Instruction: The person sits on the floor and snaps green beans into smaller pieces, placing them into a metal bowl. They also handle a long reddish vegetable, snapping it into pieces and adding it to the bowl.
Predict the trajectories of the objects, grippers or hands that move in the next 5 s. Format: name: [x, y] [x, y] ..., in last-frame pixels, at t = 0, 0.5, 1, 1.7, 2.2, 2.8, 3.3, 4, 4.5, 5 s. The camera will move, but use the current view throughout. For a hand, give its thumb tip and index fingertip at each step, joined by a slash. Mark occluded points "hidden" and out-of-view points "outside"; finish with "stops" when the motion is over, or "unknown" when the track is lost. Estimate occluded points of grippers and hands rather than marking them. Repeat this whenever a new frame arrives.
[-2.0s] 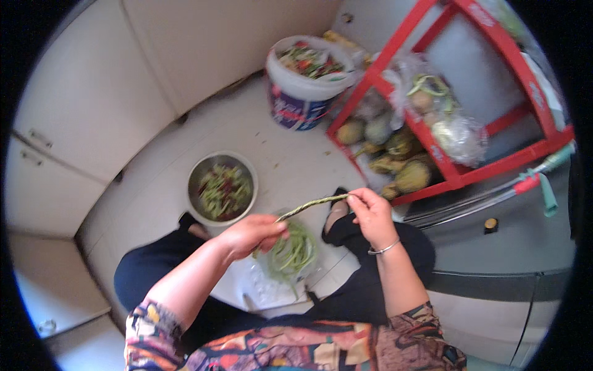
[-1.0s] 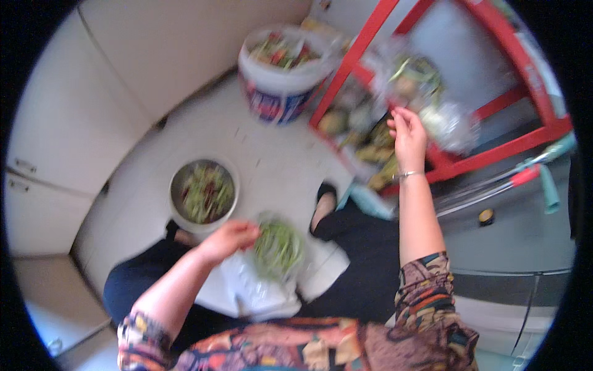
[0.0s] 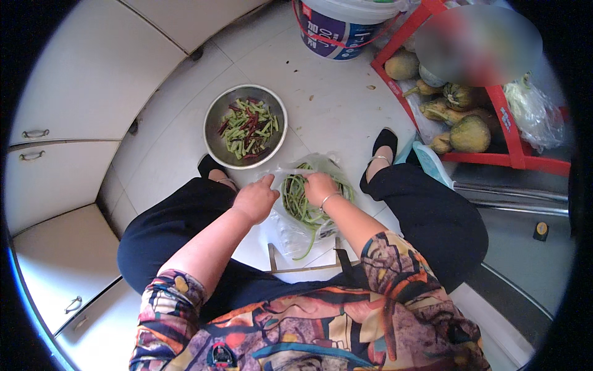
thin pale long bean: hidden hidden hidden hidden hidden [300, 185] [311, 197] [407, 123] [514, 43] hidden
left hand: [268, 199]/[271, 199] [276, 197]/[274, 198] [273, 196]/[273, 197] [274, 194]/[275, 193] [274, 195]/[276, 193] [277, 194]/[278, 188] [323, 196]/[322, 202] [304, 173]/[304, 188] [305, 172]/[303, 185] [282, 219]/[295, 203]
right hand: [309, 185]/[306, 179] [306, 169]/[307, 169] [300, 178]/[303, 175] [316, 204]/[315, 203] [303, 174]/[304, 173] [315, 187]/[317, 184] [348, 190]/[349, 181] [466, 123]/[462, 128] [529, 72]/[535, 79] [381, 139]/[381, 137]

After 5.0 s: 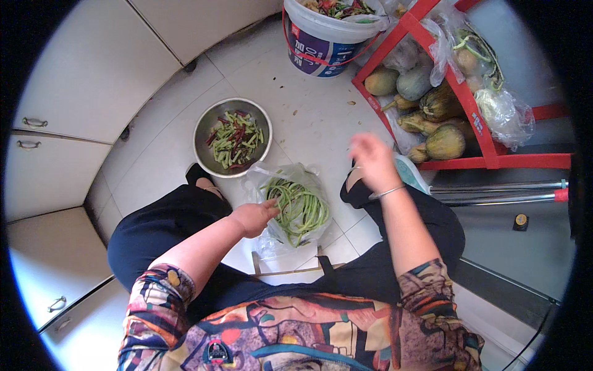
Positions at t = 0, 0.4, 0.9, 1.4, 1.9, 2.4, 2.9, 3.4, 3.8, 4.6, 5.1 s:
clear plastic bag of green beans: [292, 208] [285, 206] [280, 204] [286, 209] [296, 209] [289, 225] [291, 211] [282, 204] [288, 198] [291, 191] [288, 180]
thin withered long bean: hidden hidden hidden [308, 177] [506, 51] hidden hidden hidden hidden hidden hidden
left hand: [264, 226]/[276, 211] [251, 224]/[254, 219] [253, 229]/[253, 221] [248, 223]/[251, 219] [255, 226]/[252, 218] [250, 228]/[251, 224] [255, 231]/[256, 223] [251, 223]/[254, 223] [289, 210]/[291, 206] [281, 214]/[280, 203] [305, 206]/[319, 195]
right hand: [355, 146]/[355, 145] [303, 203]/[300, 200] [303, 205]/[303, 202] [347, 180]/[354, 181] [508, 75]/[512, 86] [399, 133]/[401, 134] [328, 222]/[332, 228] [337, 197]/[332, 192] [336, 195]/[330, 185] [351, 188]/[349, 184] [351, 189]/[346, 185]

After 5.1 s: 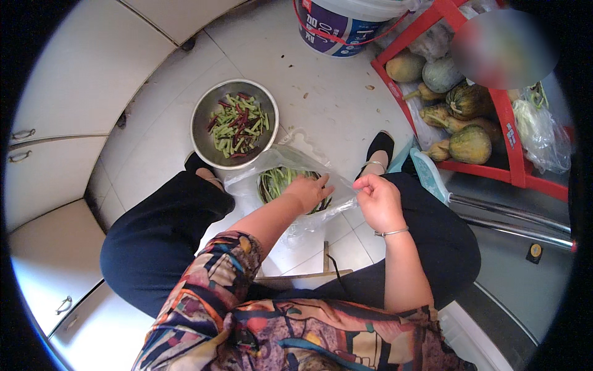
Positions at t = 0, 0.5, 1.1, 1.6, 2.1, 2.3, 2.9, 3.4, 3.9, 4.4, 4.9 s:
pale bumpy bean pod: hidden hidden hidden hidden hidden hidden [315, 213] [349, 152] [529, 56] hidden hidden
left hand: [312, 199]/[328, 187] [296, 195]/[298, 189] [317, 202]/[321, 198] [308, 192]/[307, 190] [327, 179]/[326, 183] [330, 180]/[325, 185] [294, 235]/[302, 238] [278, 185]/[294, 187] [280, 185]/[290, 188] [293, 212]/[292, 194] [299, 256]/[308, 234]
right hand: [364, 191]/[359, 186] [365, 191]/[363, 185] [364, 191]/[360, 184] [364, 192]/[360, 184] [363, 190]/[358, 183] [365, 187]/[360, 181] [340, 199]/[330, 183] [421, 167]/[416, 171] [543, 83]/[541, 91] [396, 120]/[392, 119] [324, 196]/[328, 194]

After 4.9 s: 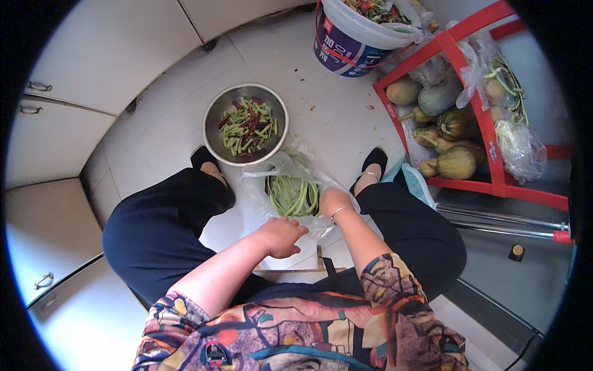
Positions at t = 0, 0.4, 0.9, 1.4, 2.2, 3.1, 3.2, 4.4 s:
thick green long bean: hidden [307, 197] [329, 220] [346, 210] [354, 240] [305, 207] [302, 205] [292, 199]
left hand: [295, 251]/[305, 231] [294, 252]/[303, 236] [296, 248]/[300, 231] [313, 246]/[310, 237] [312, 267]/[320, 255] [278, 148]/[291, 141] [282, 150]/[295, 145] [257, 145]/[265, 140]
right hand: [320, 200]/[324, 200] [307, 198]/[312, 206] [334, 197]/[334, 206] [354, 196]/[350, 203] [362, 219]/[356, 230] [331, 245]/[332, 242] [334, 236]/[336, 233] [442, 28]/[438, 24]

